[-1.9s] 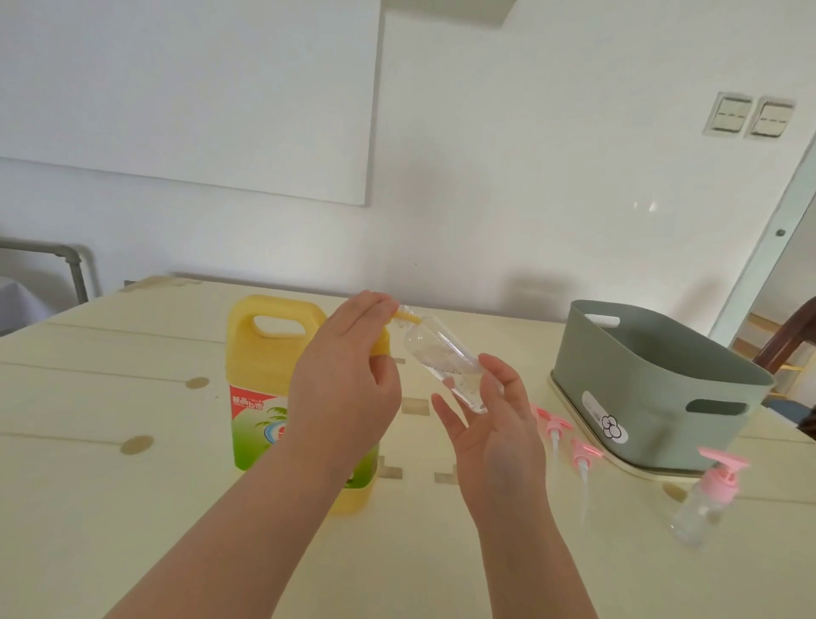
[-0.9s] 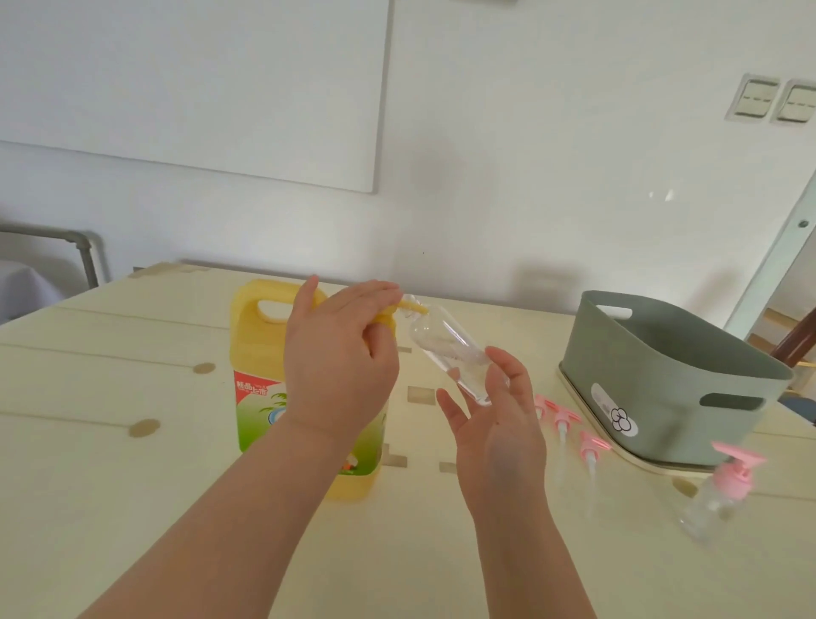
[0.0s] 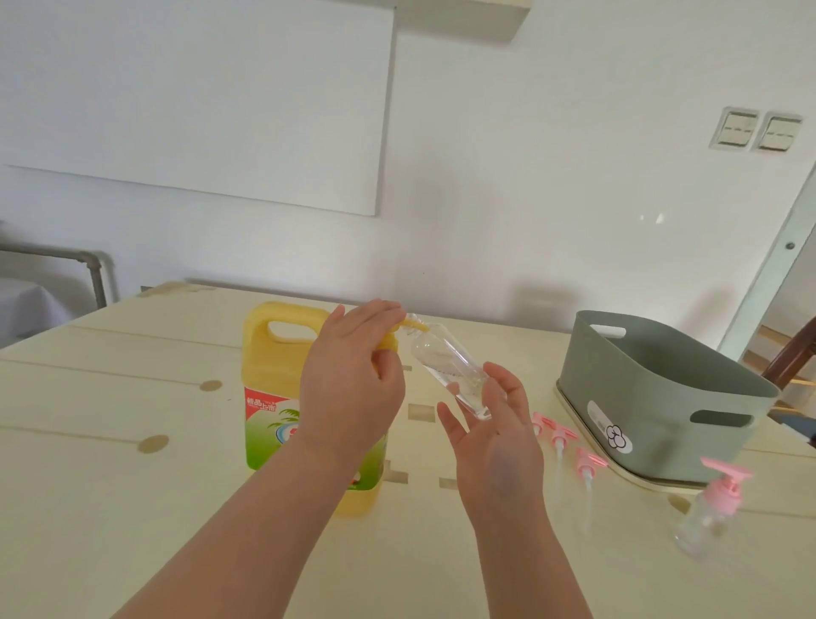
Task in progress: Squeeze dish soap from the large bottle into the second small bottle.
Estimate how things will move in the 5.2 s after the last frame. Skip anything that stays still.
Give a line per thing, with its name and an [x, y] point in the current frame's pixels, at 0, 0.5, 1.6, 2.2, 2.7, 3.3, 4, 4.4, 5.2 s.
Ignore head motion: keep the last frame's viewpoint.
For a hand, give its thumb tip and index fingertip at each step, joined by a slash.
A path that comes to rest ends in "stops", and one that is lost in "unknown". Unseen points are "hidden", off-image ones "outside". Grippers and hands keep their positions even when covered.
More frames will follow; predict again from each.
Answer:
left hand: [375, 347]/[401, 311] [384, 333]/[404, 292] [381, 341]/[401, 291] [378, 350]/[397, 304] [380, 351]/[397, 301] [382, 348]/[398, 300] [379, 374]/[396, 319] [388, 345]/[401, 288] [381, 342]/[398, 295]

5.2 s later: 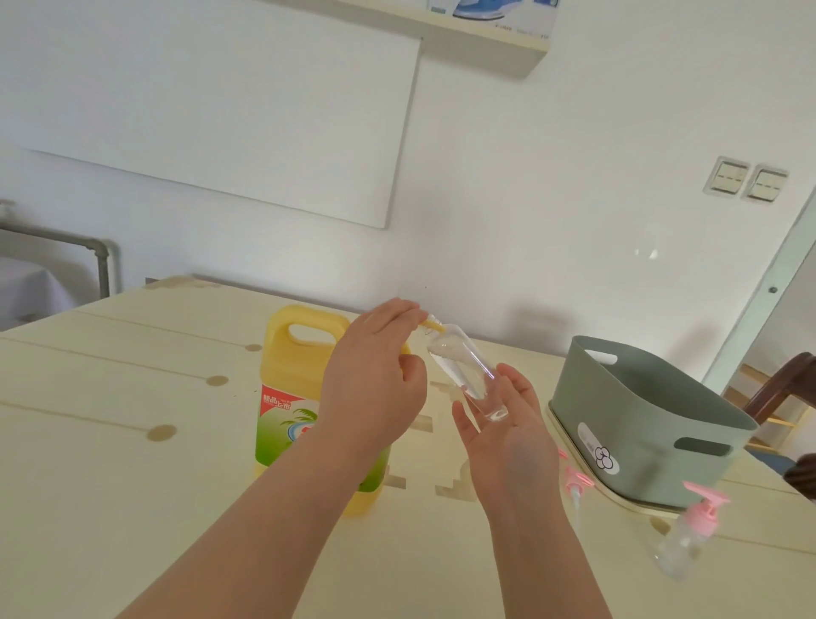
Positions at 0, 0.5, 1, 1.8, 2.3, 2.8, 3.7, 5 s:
left hand: [398, 350]/[417, 307] [394, 364]/[416, 327] [397, 339]/[424, 309] [392, 349]/[420, 320] [388, 367]/[415, 327] [398, 347]/[423, 307] [403, 348]/[424, 305] [392, 363]/[416, 323]

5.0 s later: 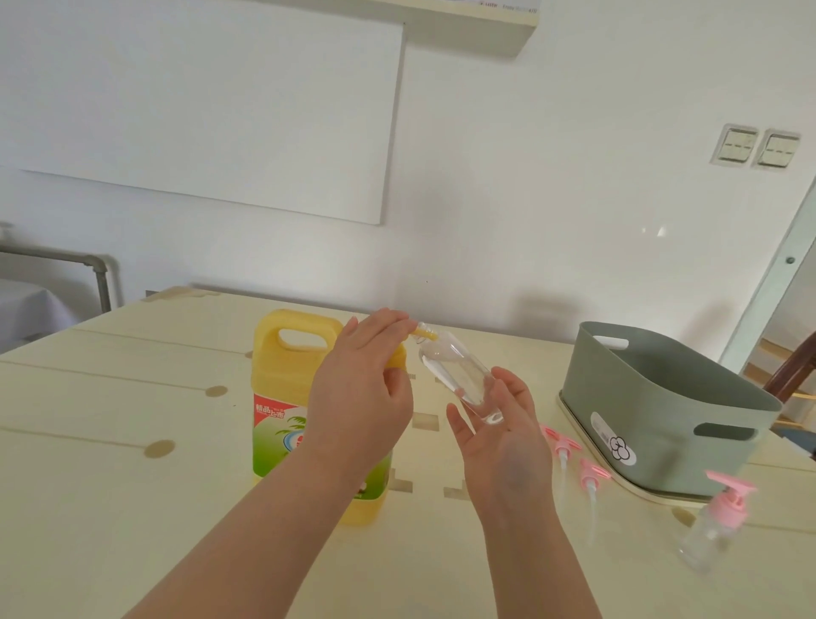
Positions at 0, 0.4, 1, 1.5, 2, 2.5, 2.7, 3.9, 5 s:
small clear plastic bottle: [460, 375] [460, 379] [461, 372] [469, 382] [450, 390] [449, 396] [434, 397] [440, 394] [473, 409]
left hand: [386, 365]/[409, 322] [385, 372]/[409, 328] [390, 364]/[412, 315] [391, 363]/[411, 307] [392, 362]/[415, 306] [390, 363]/[414, 308] [385, 365]/[413, 307] [388, 359]/[417, 296] [419, 373]/[428, 308]
right hand: [487, 381]/[488, 371] [485, 382]/[486, 375] [488, 376]/[489, 366] [494, 387]/[495, 379] [464, 393]/[451, 382] [458, 411]/[431, 384] [440, 417]/[414, 380] [454, 398]/[417, 384] [472, 434]/[432, 422]

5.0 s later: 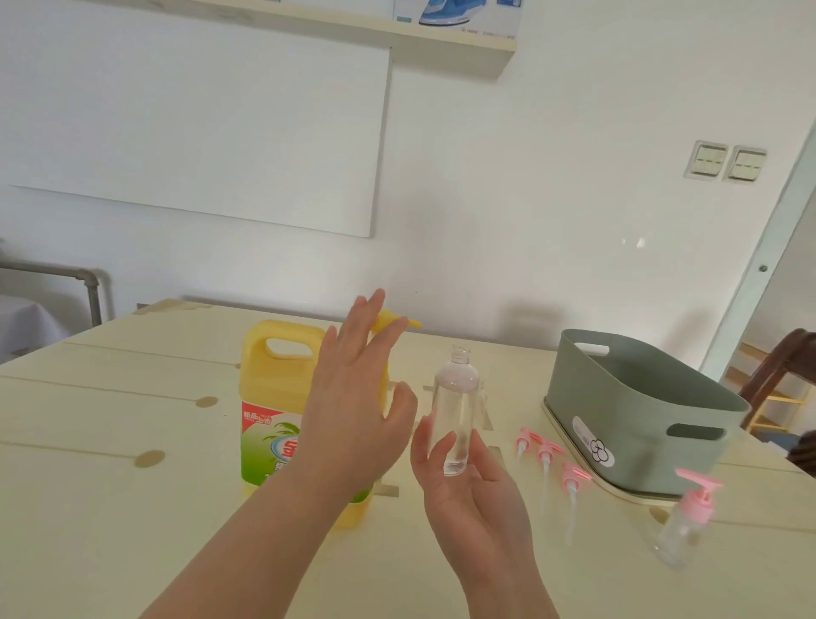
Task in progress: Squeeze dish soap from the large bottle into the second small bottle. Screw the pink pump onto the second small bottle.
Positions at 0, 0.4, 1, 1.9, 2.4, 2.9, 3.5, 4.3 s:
small clear plastic bottle: [454, 413] [480, 490] [480, 543] [534, 565] [551, 576] [561, 564] [693, 596] [702, 595]
pink pump with tube: [574, 479] [574, 479] [586, 485] [579, 443] [699, 388] [591, 446] [729, 497] [751, 504]
left hand: [401, 379]/[409, 317] [526, 523]/[474, 436] [505, 552]/[495, 502] [565, 582]/[551, 524] [585, 601]/[571, 537] [596, 565]/[569, 500] [760, 617]/[708, 527] [767, 614]/[717, 529]

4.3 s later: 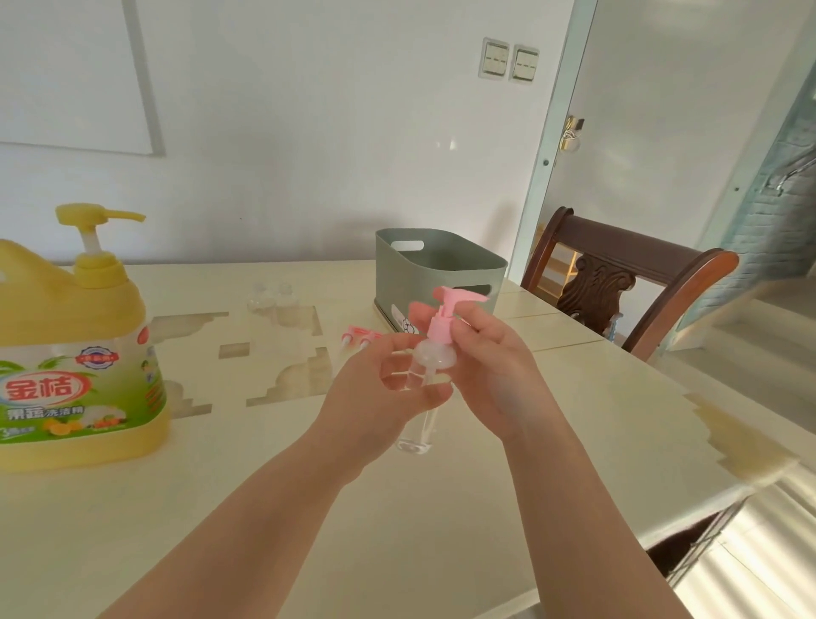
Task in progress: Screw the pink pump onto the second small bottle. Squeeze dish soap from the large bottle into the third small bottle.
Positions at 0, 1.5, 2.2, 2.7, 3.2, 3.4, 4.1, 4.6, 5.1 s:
small clear plastic bottle: [426, 394] [437, 391] [505, 396] [504, 377] stops
pink pump with tube: [445, 315] [478, 336] [523, 341] [515, 326] [512, 333] stops
small clear plastic bottle: [286, 314] [286, 314] [286, 314] [286, 314] [286, 314] [286, 314] [286, 314] [241, 290] [196, 275]
left hand: [456, 388]/[435, 344] [451, 387]/[459, 352] [483, 393]/[486, 378] [428, 370]/[429, 389] [352, 362]/[373, 367] [302, 373]/[313, 353] [242, 344]/[250, 330] [192, 307]/[199, 292] [12, 208]/[27, 177]
right hand: [451, 322]/[428, 300] [447, 336]/[485, 366] [513, 336]/[504, 338] [496, 318]/[502, 311] [460, 319]/[468, 288] [378, 330]/[376, 315] [273, 333]/[309, 294] [226, 316]/[237, 282] [181, 300]/[191, 248]

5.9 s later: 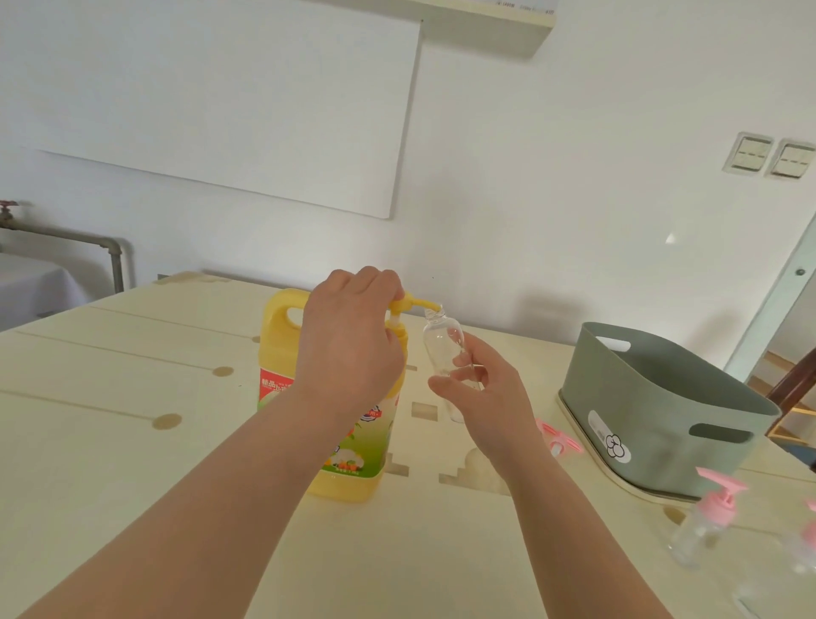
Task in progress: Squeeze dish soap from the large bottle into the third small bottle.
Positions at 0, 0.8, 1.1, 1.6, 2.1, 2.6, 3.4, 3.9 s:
small clear plastic bottle: [449, 360] [453, 349] [458, 345] [455, 355] [459, 337] [457, 350] [464, 341] [464, 352]
left hand: [372, 334]/[394, 306] [373, 326]/[392, 298] [376, 332]/[401, 292] [374, 348]/[394, 315] [394, 289]/[409, 288] [403, 302]/[406, 307] [410, 270]/[412, 281] [411, 290]/[407, 303]
right hand: [434, 379]/[447, 332] [442, 374]/[455, 324] [449, 366]/[466, 325] [449, 375]/[463, 333] [449, 357]/[468, 309] [486, 341]/[471, 343] [500, 346]/[484, 343] [520, 359]/[482, 347]

